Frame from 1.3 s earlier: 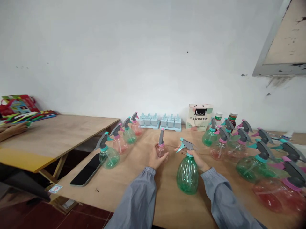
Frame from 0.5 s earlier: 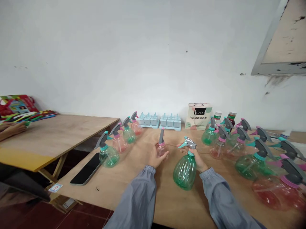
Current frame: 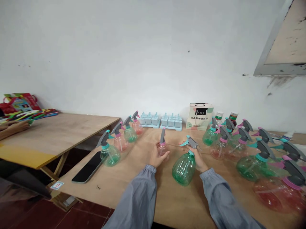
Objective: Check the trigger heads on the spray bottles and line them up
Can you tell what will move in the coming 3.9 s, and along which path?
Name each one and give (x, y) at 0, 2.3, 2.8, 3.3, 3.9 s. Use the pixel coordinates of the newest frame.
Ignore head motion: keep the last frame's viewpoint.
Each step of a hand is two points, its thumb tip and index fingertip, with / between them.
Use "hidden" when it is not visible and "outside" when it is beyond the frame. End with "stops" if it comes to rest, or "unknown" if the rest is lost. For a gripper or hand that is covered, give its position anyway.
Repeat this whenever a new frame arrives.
green spray bottle: (185, 165) (231, 160) stops
pink spray bottle: (163, 146) (182, 159) (185, 161) (186, 164) (185, 166)
green spray bottle: (109, 152) (109, 151) (143, 148) (158, 147) (158, 148)
left hand: (168, 151)/(161, 143) (113, 143)/(93, 149) (146, 146)/(138, 143) (162, 153)/(154, 143) (162, 152)/(154, 143)
right hand: (189, 147)/(184, 145) (176, 150)/(179, 139) (183, 146)/(180, 143) (186, 146)/(181, 144) (184, 149)/(179, 143)

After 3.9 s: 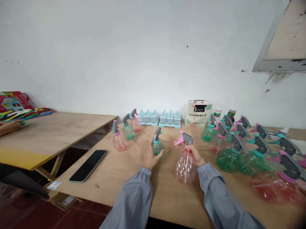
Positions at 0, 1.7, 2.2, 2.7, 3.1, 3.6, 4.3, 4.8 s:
pink spray bottle: (185, 163) (223, 180) (234, 180) (246, 179) stops
green spray bottle: (157, 146) (158, 146) (158, 146) (166, 148) (175, 155) (179, 157) (183, 168) (182, 168)
pink spray bottle: (120, 140) (120, 140) (120, 140) (120, 140) (120, 140) (121, 139) (159, 144) (159, 144)
left hand: (162, 150)/(153, 141) (162, 151)/(154, 141) (162, 151)/(153, 141) (168, 155)/(161, 142) (168, 157)/(164, 143) (130, 140)/(119, 137) (164, 149)/(155, 141) (164, 149)/(155, 141)
right hand: (184, 146)/(178, 141) (222, 167)/(223, 162) unknown

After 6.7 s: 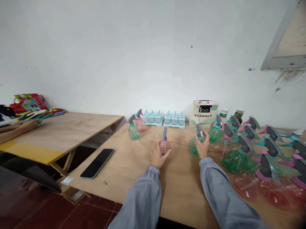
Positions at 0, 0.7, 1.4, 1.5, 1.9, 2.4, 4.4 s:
green spray bottle: (197, 142) (198, 138) (198, 131) (199, 131) (198, 130) (196, 131) (200, 130)
pink spray bottle: (164, 144) (165, 145) (164, 145) (164, 145) (164, 145) (164, 145) (183, 157)
left hand: (168, 150)/(160, 141) (168, 151)/(160, 141) (168, 151)/(161, 141) (168, 151)/(161, 141) (168, 151)/(161, 141) (168, 151)/(161, 141) (144, 130)/(137, 127)
right hand: (196, 135)/(201, 131) (192, 141)/(204, 137) (195, 138)/(204, 136) (195, 137)/(205, 136) (194, 137)/(204, 134) (193, 137)/(203, 135) (178, 149)/(176, 139)

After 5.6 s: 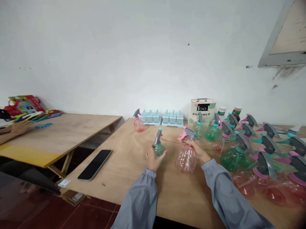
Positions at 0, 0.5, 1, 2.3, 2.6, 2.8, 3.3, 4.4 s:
pink spray bottle: (186, 156) (185, 155) (185, 155) (204, 138) stops
green spray bottle: (159, 148) (159, 148) (159, 148) (161, 148) (177, 159) (179, 159) (181, 156) (188, 162)
pink spray bottle: (139, 123) (139, 123) (139, 123) (139, 123) (139, 123) (139, 123) (138, 121) (159, 151)
left hand: (164, 151)/(156, 145) (164, 150)/(156, 145) (164, 150)/(156, 144) (167, 152)/(158, 145) (180, 165)/(173, 151) (166, 148)/(159, 139) (141, 121)/(135, 120) (161, 155)/(156, 146)

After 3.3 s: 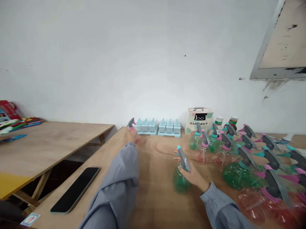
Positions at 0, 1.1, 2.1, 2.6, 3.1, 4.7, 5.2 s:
green spray bottle: (182, 176) (192, 184) (189, 183) (196, 180) (218, 175) (215, 175) (215, 175)
pink spray bottle: (132, 132) (157, 169) (158, 170) (158, 170) hidden (172, 187) (172, 190)
left hand: (136, 132)/(130, 131) (159, 172)/(153, 161) stops
right hand: (177, 166)/(173, 154) (190, 156)/(180, 155) (187, 158)/(179, 157) (193, 163)/(189, 156) (214, 166)/(222, 157) (215, 171)/(216, 167) (215, 172)/(215, 168)

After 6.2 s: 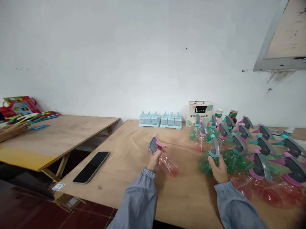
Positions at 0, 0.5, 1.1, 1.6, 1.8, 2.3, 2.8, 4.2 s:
pink spray bottle: (201, 141) (201, 141) (201, 141) (201, 141) (201, 141) (201, 141) (201, 140) (193, 150)
green spray bottle: (209, 160) (205, 161) (199, 163) (187, 163) (185, 162) (177, 158) (168, 164) (170, 169)
pink spray bottle: (165, 161) (137, 148) hidden hidden hidden (137, 125) stops
left hand: (162, 149)/(163, 146) (141, 138)/(139, 135) unknown
right hand: (208, 156)/(210, 154) (205, 158)/(205, 154) (199, 159)/(200, 155) (184, 169)/(191, 156) (183, 171)/(190, 156) (174, 169)/(181, 153) (195, 144)/(210, 138) (188, 156)/(197, 146)

